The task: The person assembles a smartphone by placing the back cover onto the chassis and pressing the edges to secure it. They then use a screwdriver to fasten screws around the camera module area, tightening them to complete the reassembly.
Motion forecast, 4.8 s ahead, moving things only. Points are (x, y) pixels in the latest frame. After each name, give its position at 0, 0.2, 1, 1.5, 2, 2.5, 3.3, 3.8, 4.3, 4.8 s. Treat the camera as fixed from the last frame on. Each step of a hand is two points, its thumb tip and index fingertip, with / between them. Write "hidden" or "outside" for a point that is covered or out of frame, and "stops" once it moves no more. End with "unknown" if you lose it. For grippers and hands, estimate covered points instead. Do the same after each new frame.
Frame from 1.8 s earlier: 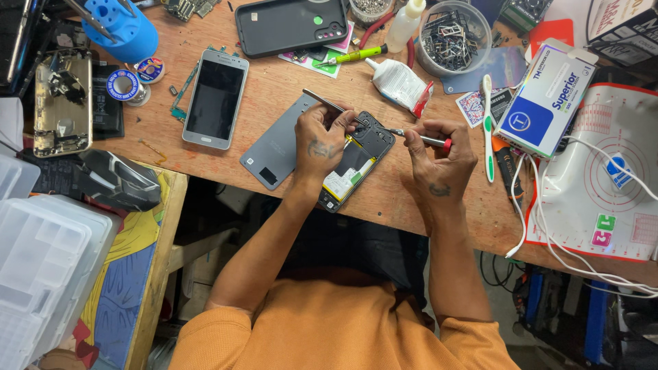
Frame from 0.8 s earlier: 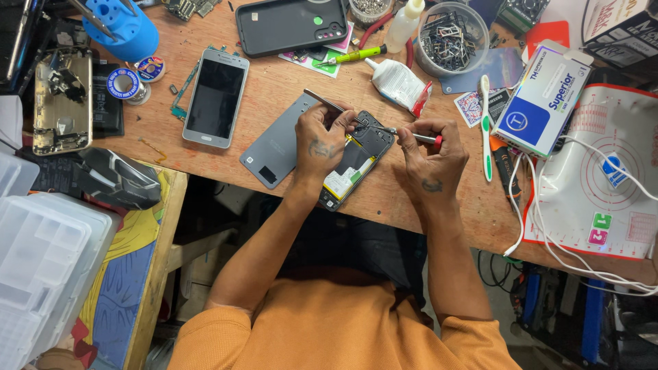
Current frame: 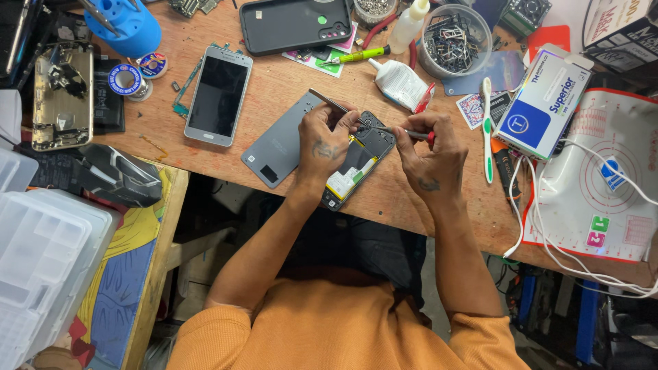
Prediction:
metal tweezers: (338, 107) (338, 107) (339, 106) (338, 106) (339, 107) (336, 106) (325, 102) stops
red-capped precision screwdriver: (408, 133) (405, 132) (410, 131) (409, 132) (404, 129) (398, 122) hidden hidden hidden (383, 110)
left hand: (358, 111)/(358, 112) (358, 111)/(357, 113) (358, 112)/(358, 113) (358, 110)/(358, 112) (358, 111)/(358, 113) (357, 110)/(356, 111) (345, 102)/(343, 101) stops
right hand: (396, 128)/(414, 124) (394, 128)/(411, 122) (398, 128)/(416, 121) (395, 128)/(414, 123) (391, 126)/(406, 114) (383, 122)/(393, 103) (368, 98)/(376, 91) (368, 98)/(375, 89) (369, 100)/(374, 91) (370, 113)/(380, 97)

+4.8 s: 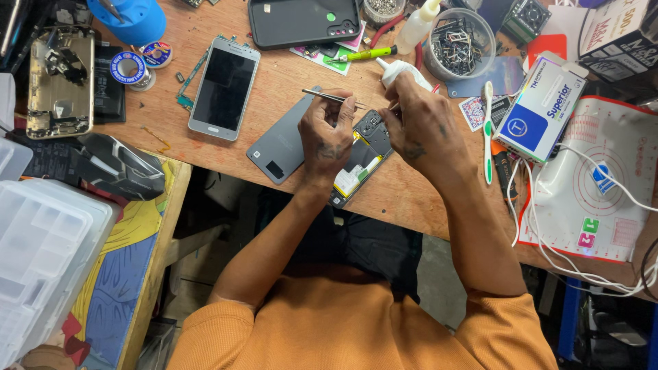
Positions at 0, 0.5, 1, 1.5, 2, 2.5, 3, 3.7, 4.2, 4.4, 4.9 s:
metal tweezers: (335, 98) (299, 81) (288, 93) (295, 90) (300, 87) (305, 86) (334, 101) (356, 110) stops
red-capped precision screwdriver: (395, 107) (408, 92) (388, 102) (395, 103) (394, 105) (403, 108) (431, 113) (432, 121) (432, 123) (431, 124) (426, 126)
left hand: (352, 97)/(351, 96) (324, 82)/(322, 80) (310, 95)/(307, 96) (312, 91)/(310, 96) (320, 88)/(314, 99) (322, 88)/(320, 93) (357, 105)/(358, 101) (377, 114)/(378, 113) stops
right hand: (381, 109)/(392, 94) (392, 94)/(419, 70) (377, 101)/(402, 84) (384, 101)/(408, 86) (383, 103)/(408, 89) (392, 103)/(416, 91) (422, 107)/(447, 97) (422, 116)/(445, 101) (422, 118)/(445, 102) (423, 118)/(445, 103) (417, 121)/(438, 105)

